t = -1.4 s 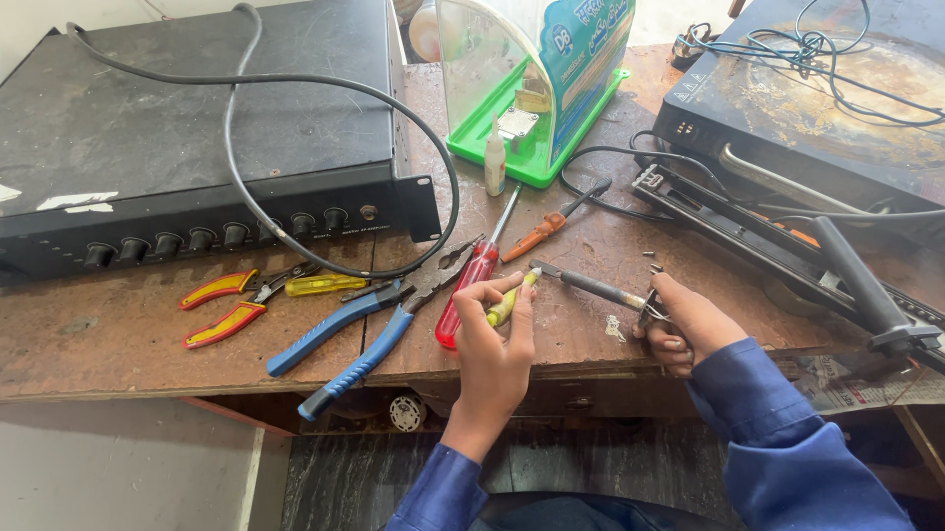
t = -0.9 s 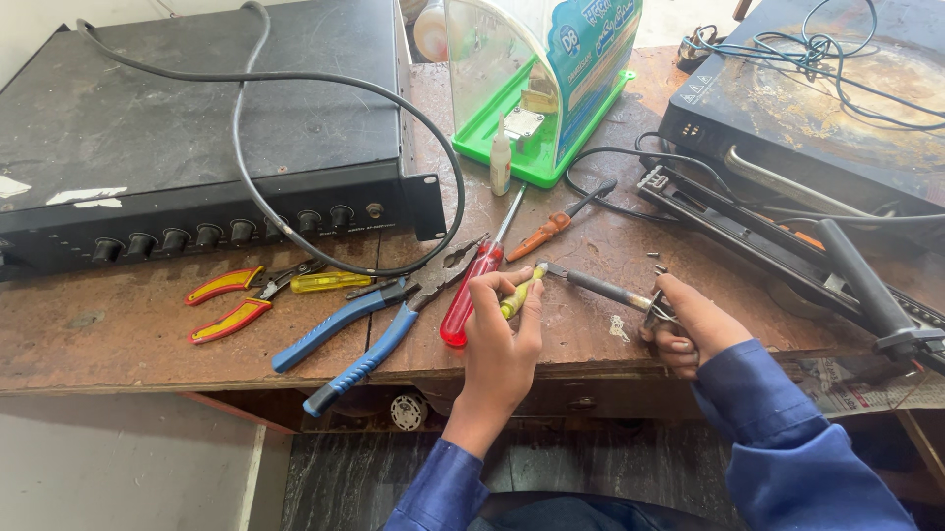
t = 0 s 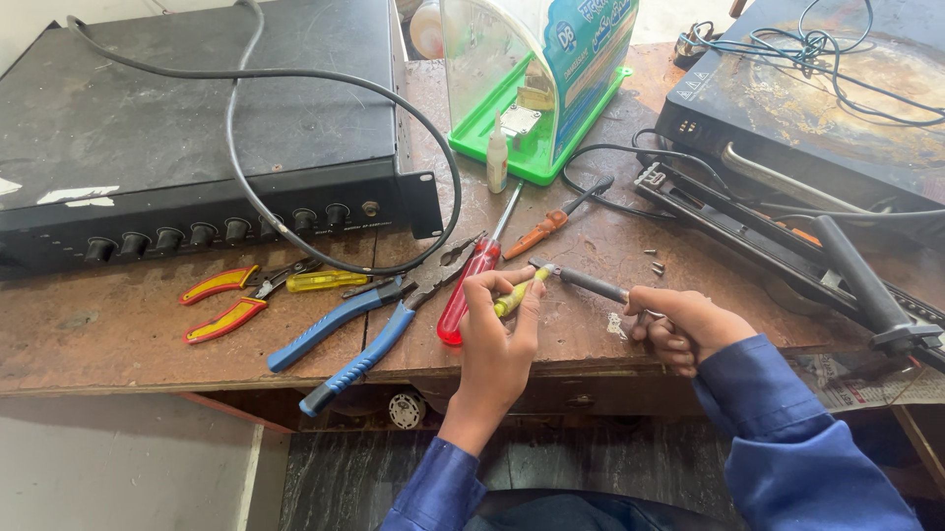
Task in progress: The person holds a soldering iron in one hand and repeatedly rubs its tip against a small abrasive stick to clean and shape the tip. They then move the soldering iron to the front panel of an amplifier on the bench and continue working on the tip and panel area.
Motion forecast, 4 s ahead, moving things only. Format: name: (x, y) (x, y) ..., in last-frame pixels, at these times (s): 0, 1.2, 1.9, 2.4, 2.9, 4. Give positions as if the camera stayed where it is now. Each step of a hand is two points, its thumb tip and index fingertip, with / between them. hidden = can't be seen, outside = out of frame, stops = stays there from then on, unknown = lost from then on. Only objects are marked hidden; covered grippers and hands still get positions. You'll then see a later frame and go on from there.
small yellow tester screwdriver: (518, 294) (509, 289) (509, 289) (515, 299) (520, 263) (524, 288)
left hand: (539, 288)/(511, 287) (530, 282)/(503, 285) (531, 282)/(502, 283) (520, 288)/(510, 276) (517, 303)/(534, 281) (556, 317)/(581, 272)
right hand: (636, 299)/(642, 332) (633, 300)/(645, 330) (635, 300)/(646, 328) (630, 303)/(636, 338) (633, 300)/(634, 317) (790, 321)/(707, 346)

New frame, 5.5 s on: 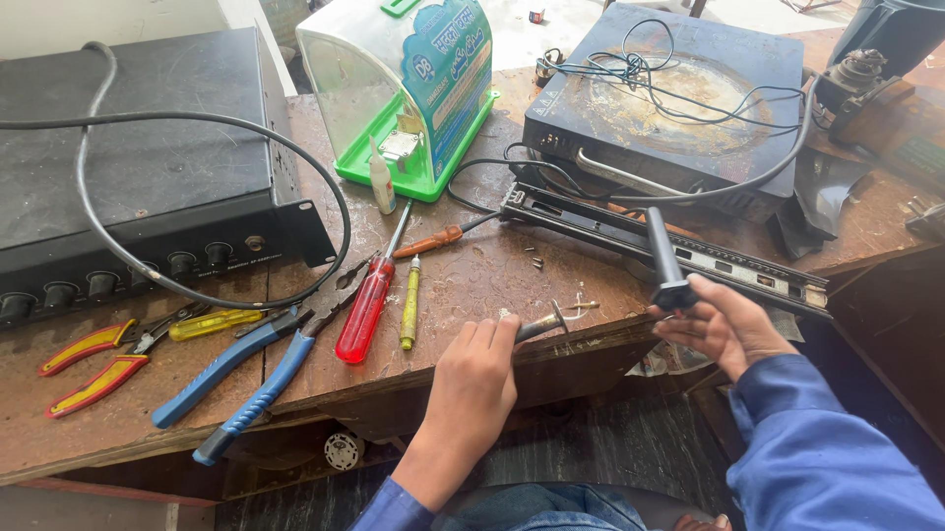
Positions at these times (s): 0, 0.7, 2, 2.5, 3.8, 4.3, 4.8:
soldering iron metal barrel with tip: (532, 329) (589, 221) (567, 155) (500, 349) (535, 347) (539, 338) (543, 328)
black soldering iron handle with cord: (667, 265) (645, 288) (589, 268) (591, 269) stops
left hand: (508, 352)/(514, 322) (609, 228)/(584, 258) (577, 160)/(567, 178) (496, 359)/(487, 350) (534, 368)/(525, 343) (539, 358)/(530, 337) (541, 349)/(534, 335)
right hand: (698, 280)/(673, 287) (641, 321)/(627, 297) (567, 286)/(583, 259) (588, 263)/(576, 274) (575, 260)/(559, 277) stops

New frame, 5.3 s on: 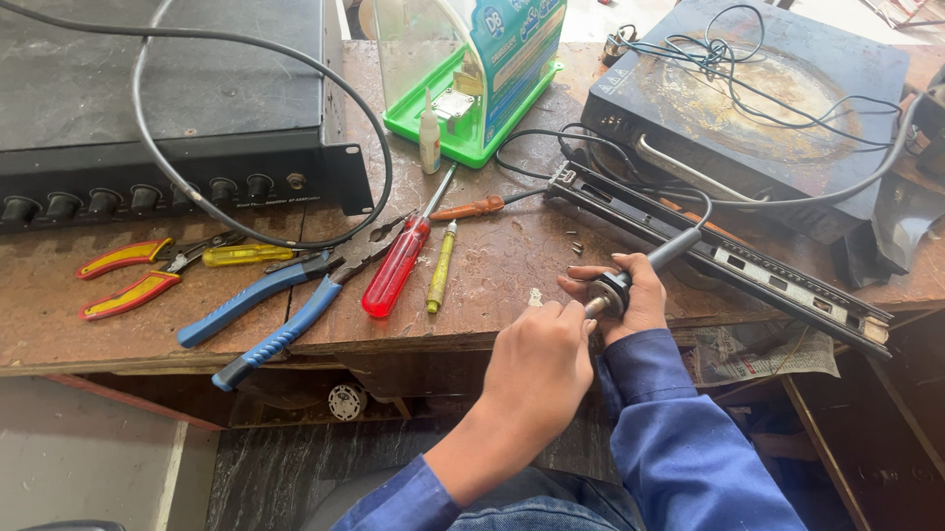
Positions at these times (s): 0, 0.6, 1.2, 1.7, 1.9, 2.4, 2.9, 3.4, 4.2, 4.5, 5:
soldering iron metal barrel with tip: (591, 308) (593, 303) (593, 293) (598, 290) (596, 285) (593, 273) (597, 272) (602, 273) (610, 266) stops
black soldering iron handle with cord: (647, 264) (653, 264) (647, 256) (649, 254) (646, 252) (650, 244) (652, 243) (654, 242) (661, 238) stops
left hand: (588, 328)/(578, 332) (592, 310)/(582, 321) (579, 319)/(577, 286) (572, 332)/(578, 295) (572, 334)/(574, 292) (568, 299)/(570, 268) (588, 289)/(573, 274) (594, 282)/(582, 273) (600, 283)/(587, 270) (600, 286)/(583, 269) (601, 285)/(586, 285)
right hand: (624, 255)/(595, 267) (656, 252)/(669, 245) (631, 249)/(620, 230) (633, 243)/(624, 222) (634, 250)/(620, 232) (627, 272)/(619, 235) (634, 274)/(628, 229) (638, 272)/(632, 230) (649, 263)/(643, 226) stops

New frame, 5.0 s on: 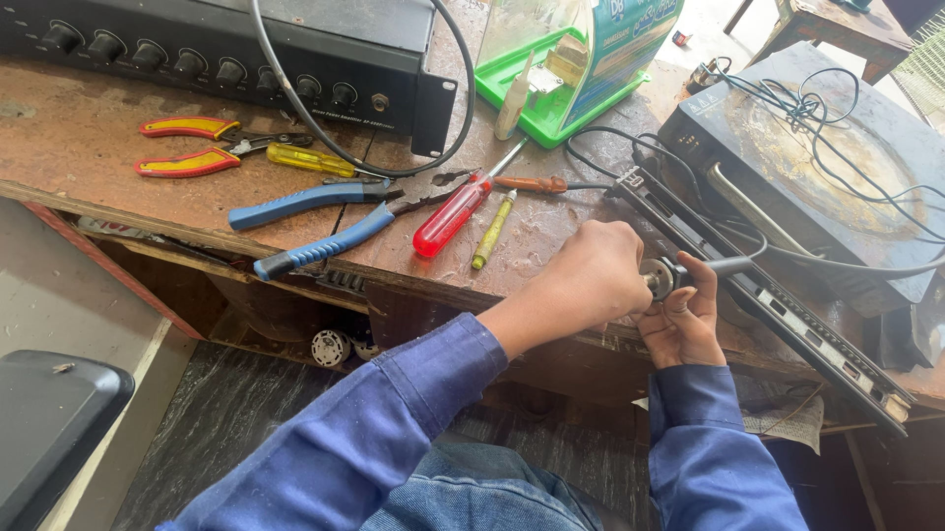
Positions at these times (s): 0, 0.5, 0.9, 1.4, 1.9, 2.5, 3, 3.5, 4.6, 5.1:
soldering iron metal barrel with tip: (650, 280) (650, 282) (649, 282) (653, 280) (615, 268) (618, 266) (646, 264) (650, 267) (635, 275) (652, 278)
left hand: (635, 293)/(619, 290) (634, 295)/(621, 293) (637, 291)/(619, 297) (639, 280)/(623, 288) (636, 263)/(625, 272) (634, 256)/(627, 267) (633, 264)/(615, 268) (614, 283)/(629, 263) (592, 309)/(605, 283) (616, 313)/(620, 289)
right hand: (683, 289)/(684, 254) (690, 289)/(685, 257) (688, 289)/(685, 257) (691, 286)/(689, 249) (691, 257)/(675, 241) (701, 250)/(680, 239) (693, 251)/(679, 242) (683, 263)/(670, 249) (674, 279)/(669, 259) (697, 283)/(685, 261)

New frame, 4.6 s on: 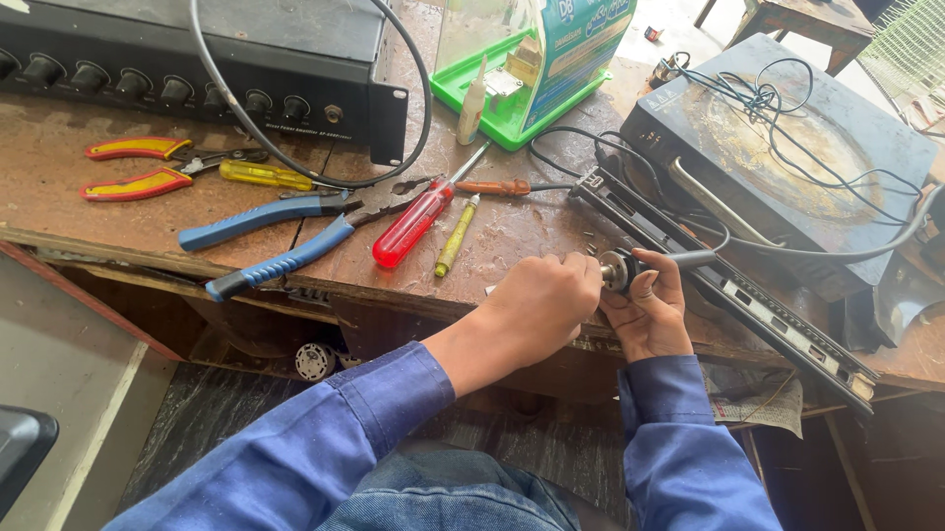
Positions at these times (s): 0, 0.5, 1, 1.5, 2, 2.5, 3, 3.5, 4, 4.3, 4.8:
soldering iron metal barrel with tip: (605, 273) (621, 275) (646, 272) (657, 264) (661, 262) (658, 261) (661, 268) (658, 273) (658, 273) (658, 273) (652, 267)
black soldering iron handle with cord: (661, 264) (668, 267) (684, 267) (686, 264) stops
left hand: (565, 310)/(576, 282) (589, 312)/(591, 288) (628, 322)/(627, 308) (673, 305)/(649, 311) (671, 299)/(654, 303) (663, 302)/(650, 302) (660, 303)/(637, 295) (640, 311)/(636, 300) (658, 298)/(634, 288) (665, 299)/(641, 292) (650, 284)/(628, 270)
right hand: (646, 274)/(640, 254) (668, 277)/(656, 256) (687, 282)/(682, 259) (676, 283)/(686, 259) (669, 288)/(686, 260) (673, 285)/(681, 263) (675, 286)/(682, 268) (671, 285)/(683, 268) (675, 283)/(681, 263) stops

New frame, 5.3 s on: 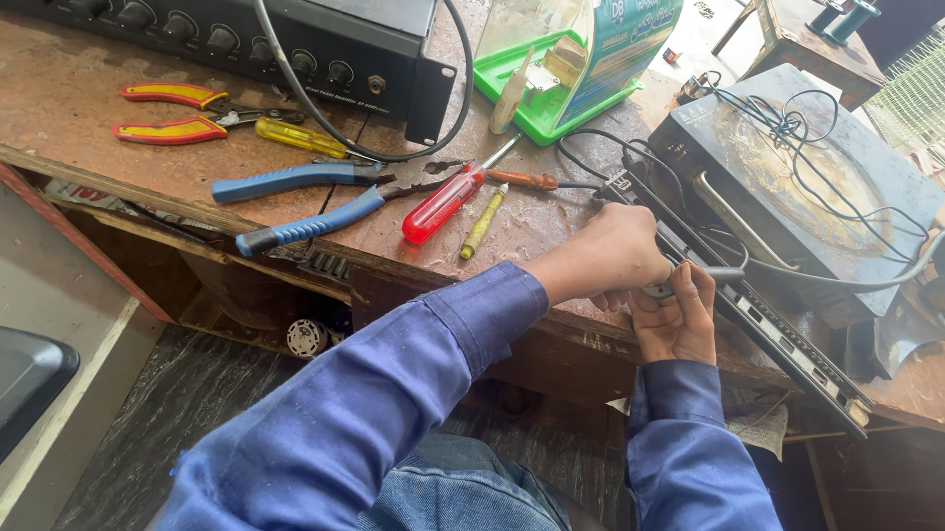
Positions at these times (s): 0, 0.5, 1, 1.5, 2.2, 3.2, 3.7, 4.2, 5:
soldering iron metal barrel with tip: (654, 286) (672, 265) (656, 275) (659, 279) (671, 282) (676, 283) hidden hidden hidden
left hand: (664, 269)/(639, 263) (647, 300)/(653, 265) (630, 315)/(636, 294) (631, 311)/(632, 303) (653, 316)/(648, 306) (672, 299)/(653, 291) (671, 302)/(655, 290) (695, 292)/(672, 289) (676, 281)/(659, 273)
right hand: (686, 273)/(689, 264) (686, 278)/(684, 266) (685, 282)/(684, 274) (685, 285)/(685, 278) (691, 291)/(689, 279) (694, 288)/(693, 279) (695, 286)/(691, 279) (700, 285)/(693, 273) (704, 278)/(703, 262)

